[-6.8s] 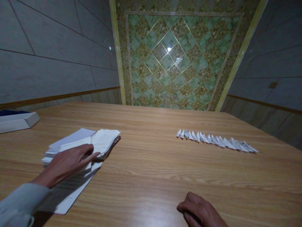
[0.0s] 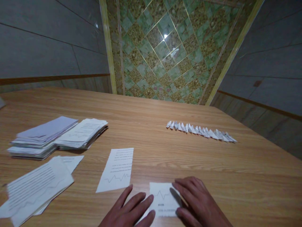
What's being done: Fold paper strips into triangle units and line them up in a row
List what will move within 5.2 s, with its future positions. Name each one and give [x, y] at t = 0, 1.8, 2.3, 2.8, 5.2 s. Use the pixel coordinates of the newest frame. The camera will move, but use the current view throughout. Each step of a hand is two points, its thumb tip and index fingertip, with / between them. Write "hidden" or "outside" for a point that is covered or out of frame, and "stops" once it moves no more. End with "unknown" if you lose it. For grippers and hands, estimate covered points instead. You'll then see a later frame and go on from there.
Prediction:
small printed paper piece: [162, 199] [161, 199] [163, 200] [162, 197] [158, 192]
right hand: [181, 204]/[173, 188] [167, 216]/[169, 218] [171, 209]/[174, 214] [167, 196]/[171, 202] [174, 192]/[171, 187]

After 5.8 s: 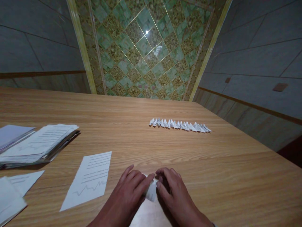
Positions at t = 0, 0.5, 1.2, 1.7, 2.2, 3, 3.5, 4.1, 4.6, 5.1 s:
small printed paper piece: [151, 189] [144, 196] [144, 191] [143, 190] [143, 190] [144, 186] [144, 196] [143, 197] [143, 198] [146, 197]
left hand: [142, 190]/[154, 181] [136, 199]/[139, 209] [140, 201]/[134, 206] [139, 199]/[133, 202] [137, 197]/[131, 199] [141, 200]/[141, 204] [137, 220]/[143, 208] outside/[145, 213] outside/[149, 212] outside/[149, 211]
right hand: [160, 183]/[156, 179] [160, 201]/[148, 201] [147, 208]/[149, 208] [149, 204]/[149, 207] [149, 205]/[148, 204] [149, 209]/[149, 200] [150, 220]/[149, 213] [150, 200]/[155, 197] [151, 196]/[155, 196] [159, 192]/[156, 176]

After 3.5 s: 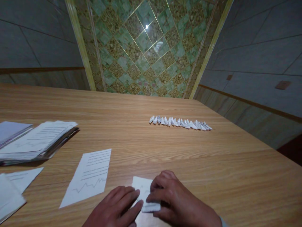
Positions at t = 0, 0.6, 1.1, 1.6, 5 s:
left hand: [138, 217]/[143, 204] outside/[145, 209] [134, 226]/[150, 208] [135, 225]/[149, 207] unknown
right hand: [151, 216]/[150, 209] [151, 196]/[155, 194] [151, 193]/[155, 192] [159, 188]/[156, 173] [148, 198]/[156, 207]

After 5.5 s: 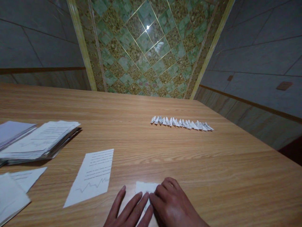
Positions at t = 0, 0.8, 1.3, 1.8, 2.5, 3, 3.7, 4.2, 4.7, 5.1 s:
small printed paper piece: [146, 191] [150, 197] [149, 204] [148, 209] [151, 190] [150, 188] [151, 191] [151, 191] [149, 191] [155, 190]
right hand: [151, 200]/[154, 206] [157, 197]/[161, 202] [154, 203]/[153, 188] [156, 203]/[152, 200] [153, 186]/[157, 197] [156, 197]/[160, 202] [165, 196]/[166, 199] [162, 196]/[160, 193] [152, 204]/[157, 207] [158, 202]/[162, 207]

